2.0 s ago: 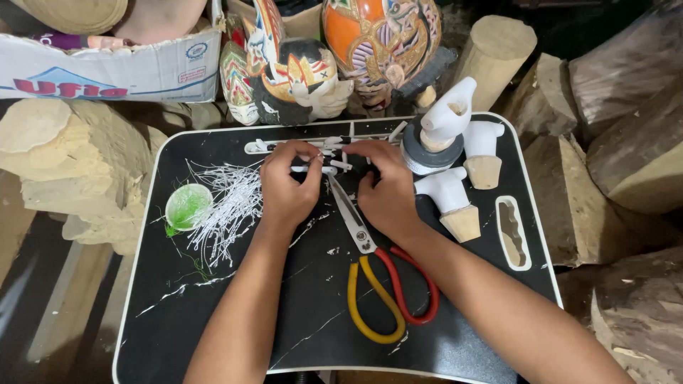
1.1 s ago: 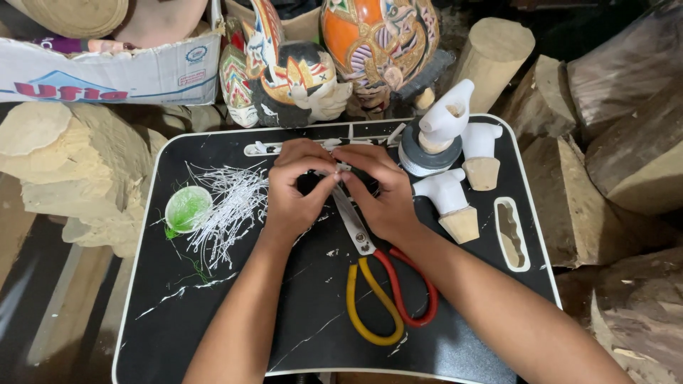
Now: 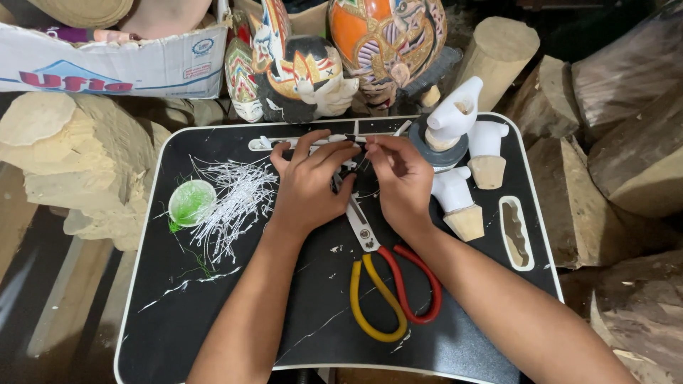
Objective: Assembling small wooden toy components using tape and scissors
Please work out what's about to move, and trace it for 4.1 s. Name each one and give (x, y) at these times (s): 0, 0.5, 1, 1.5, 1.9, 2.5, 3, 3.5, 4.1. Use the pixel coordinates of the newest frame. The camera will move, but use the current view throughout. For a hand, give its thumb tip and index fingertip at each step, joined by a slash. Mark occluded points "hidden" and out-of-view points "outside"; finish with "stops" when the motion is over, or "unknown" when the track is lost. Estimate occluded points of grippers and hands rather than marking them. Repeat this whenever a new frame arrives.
small white wooden limb piece with string: (374, 150) (375, 151) (374, 151) (376, 151) (371, 157) (371, 159) (375, 164) (372, 165) hidden
left hand: (351, 174)/(357, 152) (354, 176)/(358, 156) (352, 167)/(356, 162) (339, 148)/(337, 142) (324, 144)/(318, 136) (332, 147)/(327, 143) (335, 148)/(330, 144) (335, 147)/(328, 145) (328, 145)/(323, 142)
right hand: (372, 145)/(371, 138) (374, 145)/(371, 137) (373, 146)/(371, 138) (378, 144)/(376, 136) (362, 152)/(365, 144) (361, 155)/(363, 149) (361, 158)/(362, 150) (357, 161)/(358, 152) (335, 177)/(332, 169)

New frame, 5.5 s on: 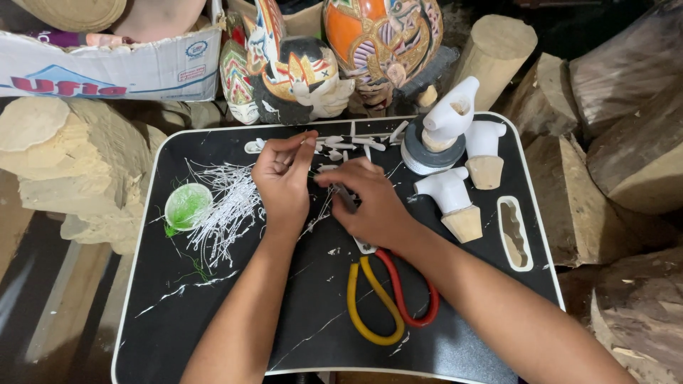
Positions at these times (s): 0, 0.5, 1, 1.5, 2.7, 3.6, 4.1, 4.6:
left hand: (313, 141)/(307, 141) (319, 143)/(311, 144) (320, 142)/(312, 143) (326, 145)/(316, 143) (328, 146)/(319, 145) (327, 148)/(319, 146) (328, 146)/(319, 146) (318, 142)/(309, 143)
right hand: (333, 197)/(316, 177) (316, 223)/(320, 220) (342, 173)/(339, 169) (347, 167)/(343, 162) (351, 165)/(345, 164) (331, 178)/(329, 172) (326, 181)/(326, 175) (326, 188)/(323, 177)

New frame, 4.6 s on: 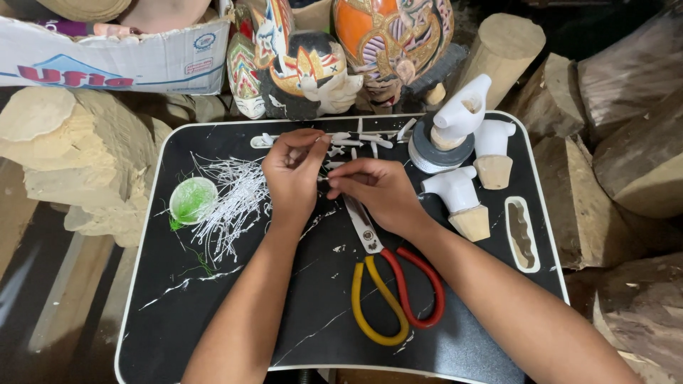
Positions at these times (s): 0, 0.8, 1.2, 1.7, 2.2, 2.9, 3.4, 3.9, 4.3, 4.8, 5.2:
small white wooden peg: (320, 140) (306, 136) (309, 135) (330, 146) (336, 149) (341, 152) (341, 155) (340, 155) (344, 151) (339, 155) (358, 149)
left hand: (325, 138)/(316, 139) (309, 133)/(304, 134) (311, 134)/(308, 133) (338, 144)/(334, 140) (342, 148)/(338, 141) (343, 148)/(336, 143) (335, 149)/(331, 151) (314, 142)/(315, 140) (297, 130)/(299, 134) (289, 132)/(291, 133) (302, 135)/(304, 136)
right hand: (333, 185)/(330, 173) (332, 183)/(331, 166) (343, 167)/(339, 151) (350, 160)/(354, 140) (352, 160)/(357, 140) (349, 164)/(354, 142) (351, 162)/(357, 147) (358, 158)/(362, 148) (358, 153)/(363, 143) (352, 159)/(350, 147) (374, 151)/(357, 141)

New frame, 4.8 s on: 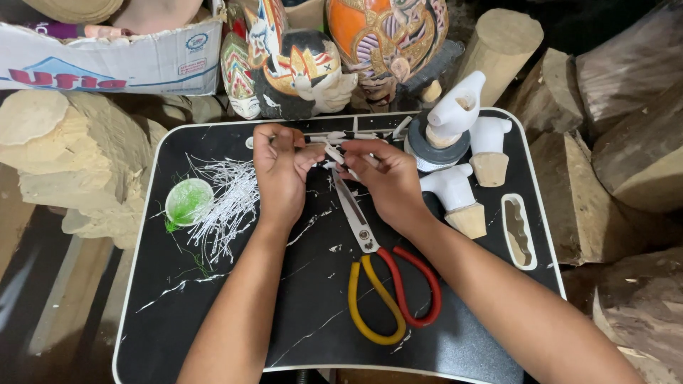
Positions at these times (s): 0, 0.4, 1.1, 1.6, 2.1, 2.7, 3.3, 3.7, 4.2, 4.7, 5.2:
small white wooden limb piece with string: (353, 173) (363, 161) hidden hidden hidden hidden hidden hidden hidden hidden hidden
small white wooden peg: (334, 154) (353, 148) (359, 150) (356, 154) (356, 161) (361, 157) stops
left hand: (284, 131)/(285, 132) (296, 134)/(299, 135) (327, 147)/(328, 146) (319, 148)/(339, 149) (346, 155)/(313, 180) (349, 157)/(321, 190) (343, 158)/(319, 188) (356, 157)/(355, 157) (351, 153)/(357, 158) (341, 160)/(342, 162) (347, 157)/(347, 152)
right hand: (347, 158)/(345, 146) (369, 150)/(352, 139) (356, 153)/(348, 144) (350, 157)/(348, 150) (351, 163)/(348, 163) (363, 157)/(353, 161) (360, 157)/(353, 159) (357, 159)/(348, 150) (362, 155)/(353, 148) (358, 153)/(352, 145) (356, 159)/(354, 142)

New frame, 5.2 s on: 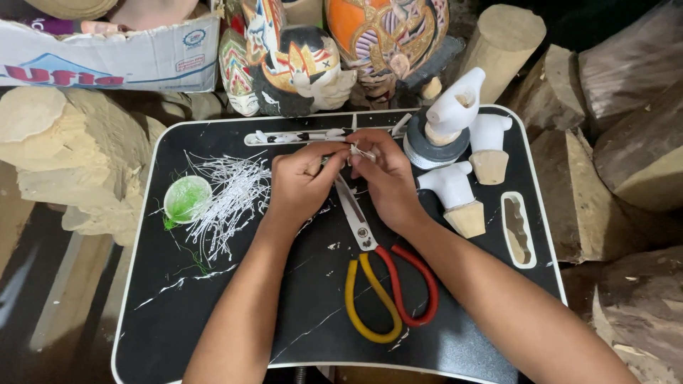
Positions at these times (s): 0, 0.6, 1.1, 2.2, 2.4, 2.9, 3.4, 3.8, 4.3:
left hand: (346, 154)/(345, 149) (337, 151)/(346, 157) (346, 154)/(351, 159) (331, 148)/(342, 156) (330, 145)/(339, 146) (315, 145)/(330, 151) (337, 159)/(335, 147) (340, 156)/(339, 150) (337, 153)/(335, 151)

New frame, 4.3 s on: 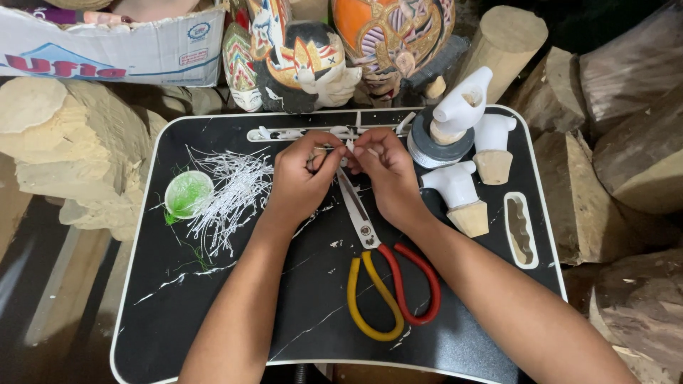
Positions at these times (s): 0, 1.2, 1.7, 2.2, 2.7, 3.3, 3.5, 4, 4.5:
small white wooden peg: (350, 146) (349, 157) (341, 159) (345, 157) (350, 152) (345, 150) (354, 141) (344, 152) (347, 146)
left hand: (341, 151)/(340, 149) (320, 138)/(320, 135) (339, 157)/(341, 151) (299, 138)/(311, 120) (321, 141)/(338, 125) (332, 146)/(339, 127) (327, 141)/(339, 135) (328, 139)/(336, 133) (336, 139)/(342, 130)
right hand: (359, 150)/(358, 143) (376, 160)/(379, 160) (343, 165)/(345, 137) (349, 168)/(345, 146) (353, 162)/(349, 146) (347, 159)/(343, 141) (355, 150)/(354, 133) (346, 161)/(342, 142) (351, 157)/(348, 136)

